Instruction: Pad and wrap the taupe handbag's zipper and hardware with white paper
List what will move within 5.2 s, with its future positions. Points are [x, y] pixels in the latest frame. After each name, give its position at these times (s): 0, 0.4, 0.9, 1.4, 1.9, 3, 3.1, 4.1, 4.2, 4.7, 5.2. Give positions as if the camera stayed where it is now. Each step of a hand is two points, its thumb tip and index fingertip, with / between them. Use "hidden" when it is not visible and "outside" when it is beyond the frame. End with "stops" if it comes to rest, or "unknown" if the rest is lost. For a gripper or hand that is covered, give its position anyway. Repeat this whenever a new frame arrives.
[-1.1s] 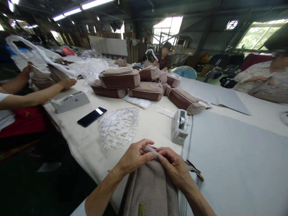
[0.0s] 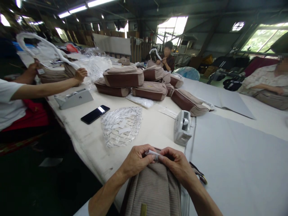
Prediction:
taupe corduroy handbag: [153, 189] [152, 189] [154, 190] [154, 191] [150, 190] [157, 177] [157, 178] [152, 187] [153, 188] [154, 195] [151, 202]
small white paper strip: [153, 154] [153, 154] [158, 158] [154, 158] [144, 159] [148, 157] [148, 158] [149, 160] [151, 160] [152, 161] [145, 165]
left hand: [154, 157]/[157, 156] [154, 157]/[158, 156] [154, 156]/[155, 159] [152, 159]/[156, 155] [147, 161]/[149, 162] [148, 157]/[147, 160] [148, 158]/[147, 160] [146, 167]/[150, 164] [146, 166]/[150, 165] [146, 165]/[149, 169] [147, 164]/[145, 167]
right hand: [159, 156]/[160, 159] [159, 157]/[157, 159] [165, 154]/[160, 155] [159, 161]/[159, 165] [152, 163]/[151, 164] [190, 133]/[193, 136] [188, 137]/[191, 140] [149, 160]/[155, 166] [149, 162]/[154, 167] [154, 172]/[157, 161] [147, 169]/[156, 164]

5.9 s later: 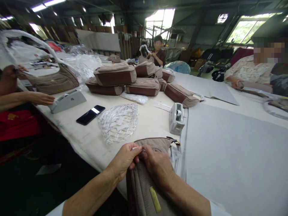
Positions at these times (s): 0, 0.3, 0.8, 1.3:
taupe corduroy handbag: [151, 183] [151, 183] [152, 182] [155, 178]
small white paper strip: [137, 148] [140, 148] [145, 147] [147, 150]
left hand: [145, 145]/[139, 152] [143, 143]/[140, 151] [142, 143]/[140, 153] [148, 148]/[148, 153]
right hand: [145, 154]/[142, 152] [146, 153]/[143, 150] [150, 155]/[149, 143] [168, 170]/[161, 159]

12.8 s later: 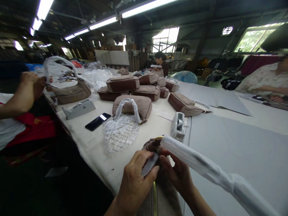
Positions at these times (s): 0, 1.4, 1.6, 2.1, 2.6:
taupe corduroy handbag: [157, 189] [147, 191] [147, 188] [149, 180] [150, 180]
small white paper strip: [150, 164] [148, 164] [147, 157] [146, 154] [142, 152]
left hand: [154, 165]/[156, 156] [148, 154]/[147, 156] [146, 150]/[146, 153] [148, 150]/[148, 147] [145, 150]/[147, 149]
right hand: [162, 158]/[160, 154] [151, 152]/[152, 159] [150, 151]/[151, 152] [150, 142]/[147, 145] [149, 146]/[147, 151]

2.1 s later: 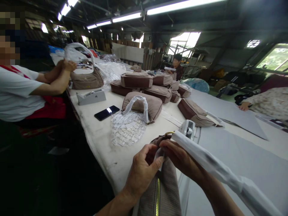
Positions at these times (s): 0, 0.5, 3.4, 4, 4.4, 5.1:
taupe corduroy handbag: [160, 186] [161, 186] [166, 164] [156, 169] [152, 168] [153, 173]
left hand: [160, 154]/[160, 150] [158, 153]/[159, 152] [154, 155]/[157, 155] [157, 159]/[159, 156] [157, 160]/[161, 158] [156, 160]/[158, 162]
right hand: [166, 147]/[161, 148] [163, 150]/[160, 155] [186, 153]/[188, 159] [166, 158]/[169, 166] [161, 153]/[166, 161] [160, 161]/[167, 163]

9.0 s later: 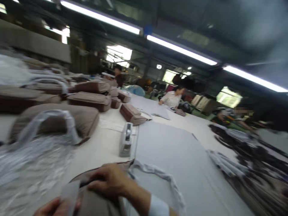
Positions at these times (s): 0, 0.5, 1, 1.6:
taupe corduroy handbag: [99, 195] [128, 180] [109, 213] outside
right hand: [91, 192]/[90, 186] [110, 186]/[108, 180] [115, 182]/[110, 181] [114, 181]/[115, 178]

